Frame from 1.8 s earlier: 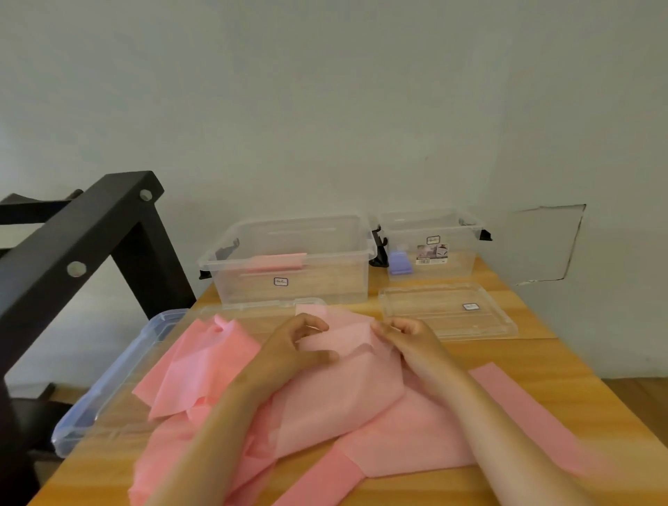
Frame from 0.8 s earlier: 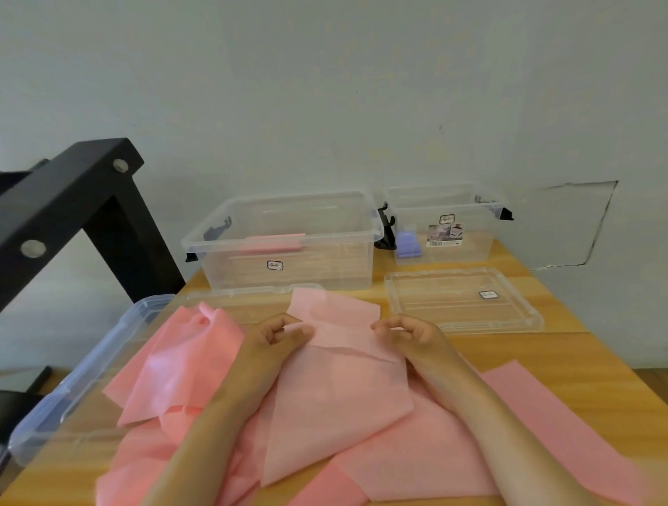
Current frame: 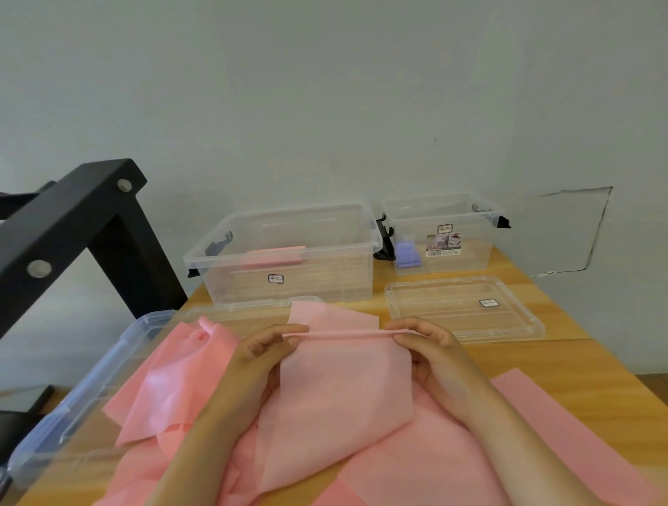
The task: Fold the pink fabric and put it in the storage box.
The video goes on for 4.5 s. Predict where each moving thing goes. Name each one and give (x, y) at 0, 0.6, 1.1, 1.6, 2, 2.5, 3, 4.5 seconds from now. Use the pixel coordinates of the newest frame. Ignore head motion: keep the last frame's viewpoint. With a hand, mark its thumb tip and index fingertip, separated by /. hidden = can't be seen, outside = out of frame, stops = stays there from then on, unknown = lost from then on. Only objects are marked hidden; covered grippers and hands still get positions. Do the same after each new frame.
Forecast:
left hand: (299, 341)/(310, 333) (301, 338)/(304, 337) (303, 344)/(302, 328) (297, 341)/(300, 342) (299, 341)/(304, 340) (306, 343)/(303, 332) (309, 347)/(301, 331) (311, 345)/(307, 345)

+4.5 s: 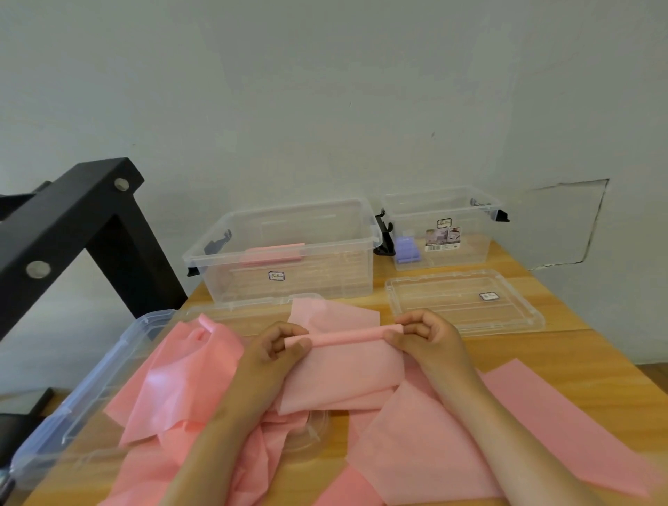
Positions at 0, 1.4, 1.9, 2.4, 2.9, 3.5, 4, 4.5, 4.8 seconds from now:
left hand: (314, 341)/(309, 341) (307, 334)/(306, 338) (306, 341)/(310, 343) (309, 338)/(308, 341) (309, 341)/(310, 339) (306, 340)/(312, 332) (311, 339)/(310, 327) (309, 339)/(307, 334) (309, 337)/(314, 338)
right hand: (384, 334)/(395, 324) (374, 339)/(375, 348) (374, 344)/(383, 336) (378, 330)/(381, 331) (378, 334)/(378, 333) (377, 337)/(378, 333) (377, 345)/(377, 330) (375, 343)/(377, 332) (374, 347)/(373, 340)

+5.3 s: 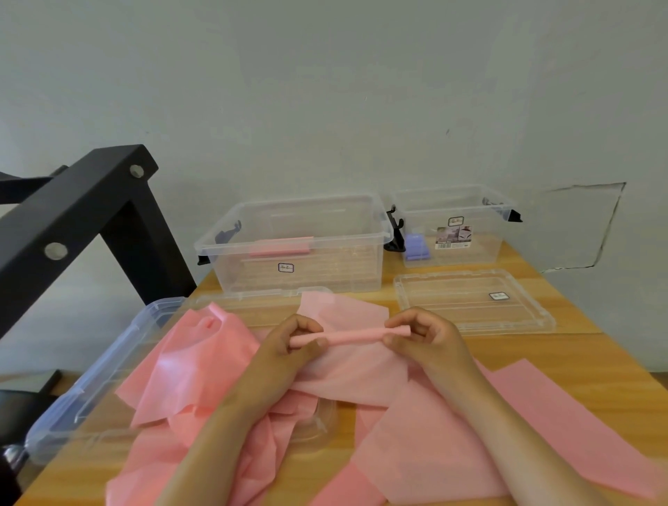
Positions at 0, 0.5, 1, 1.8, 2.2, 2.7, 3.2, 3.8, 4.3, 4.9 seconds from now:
pink fabric strip: (353, 362) (350, 356) (367, 256) (368, 276) stops
left hand: (325, 337)/(324, 336) (321, 325)/(319, 321) (331, 215)/(319, 206) (345, 233)/(332, 231) (346, 227)/(335, 230) (347, 235)/(325, 206) (346, 226)/(337, 218) (349, 233)/(335, 224) (344, 232)/(336, 229) (343, 225)/(336, 217)
right hand: (383, 340)/(385, 327) (377, 337)/(375, 321) (403, 228)/(403, 219) (397, 246)/(401, 227) (403, 226)/(407, 229) (394, 246)/(397, 229) (398, 244)/(404, 231) (402, 241)/(409, 231) (407, 239)/(413, 224) (406, 237)/(414, 221)

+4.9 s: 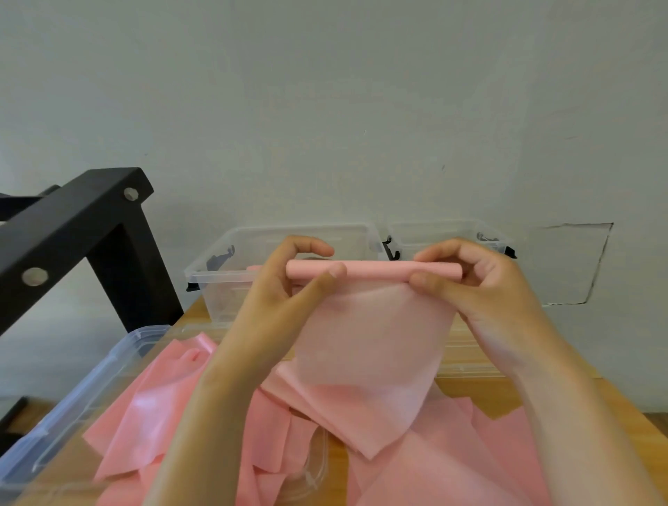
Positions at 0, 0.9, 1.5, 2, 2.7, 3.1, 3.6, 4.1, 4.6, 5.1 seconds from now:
left hand: (344, 265)/(337, 256) (343, 274)/(318, 245) (343, 279)/(331, 269) (347, 276)/(327, 258) (343, 278)/(324, 256) (340, 272)/(315, 250) (337, 262)/(327, 245) (342, 270)/(323, 255) (346, 275)/(319, 253) (337, 264)/(328, 261)
right hand: (408, 279)/(416, 264) (405, 276)/(399, 267) (393, 288)/(402, 261) (399, 276)/(396, 271) (396, 284)/(397, 267) (398, 273)/(398, 261) (400, 272)/(407, 256) (401, 275)/(411, 255) (396, 273)/(403, 264) (401, 276)/(406, 257)

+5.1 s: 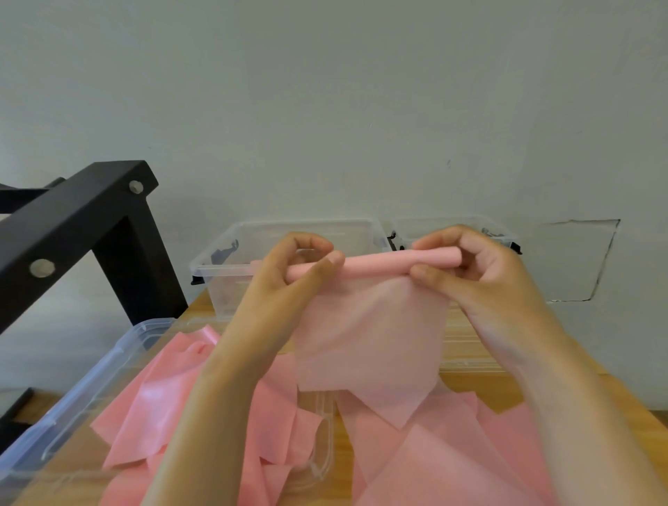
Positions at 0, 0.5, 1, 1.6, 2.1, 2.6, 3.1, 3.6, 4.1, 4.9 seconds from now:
left hand: (345, 257)/(336, 253) (351, 272)/(334, 256) (349, 270)/(329, 253) (344, 266)/(327, 251) (351, 265)/(333, 259) (335, 256)/(324, 250) (327, 255)/(324, 260) (330, 260)/(325, 262) (336, 268)/(319, 249) (339, 271)/(323, 252)
right hand: (409, 270)/(415, 250) (400, 278)/(409, 251) (406, 281)/(407, 260) (403, 274)/(403, 264) (410, 267)/(412, 255) (432, 242)/(449, 239) (424, 248)/(437, 265) (406, 268)/(403, 262) (400, 272)/(401, 265) (400, 282)/(404, 259)

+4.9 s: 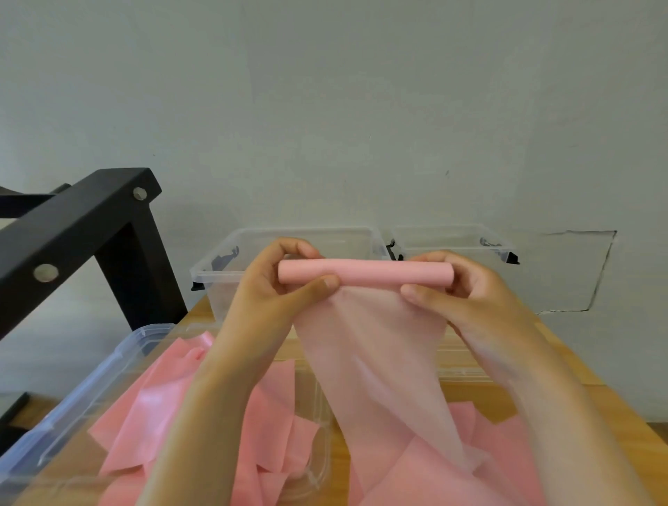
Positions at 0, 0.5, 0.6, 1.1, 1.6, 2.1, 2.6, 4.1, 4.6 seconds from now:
pink fabric strip: (372, 323) (373, 328) (374, 330) (378, 333) (382, 335) (388, 335) (379, 336) (374, 337) (383, 337)
left hand: (338, 279)/(322, 261) (342, 277)/(327, 262) (348, 282)/(325, 257) (349, 285)/(331, 262) (355, 285)/(339, 262) (344, 274)/(344, 266) (340, 265)/(338, 277) (335, 275)/(338, 279) (350, 274)/(343, 270)
right hand: (396, 292)/(401, 269) (399, 295)/(404, 270) (400, 285)/(404, 278) (405, 284)/(410, 273) (412, 281)/(421, 265) (416, 281)/(428, 266) (415, 288)/(426, 269) (414, 293)/(421, 270) (419, 289)/(428, 265)

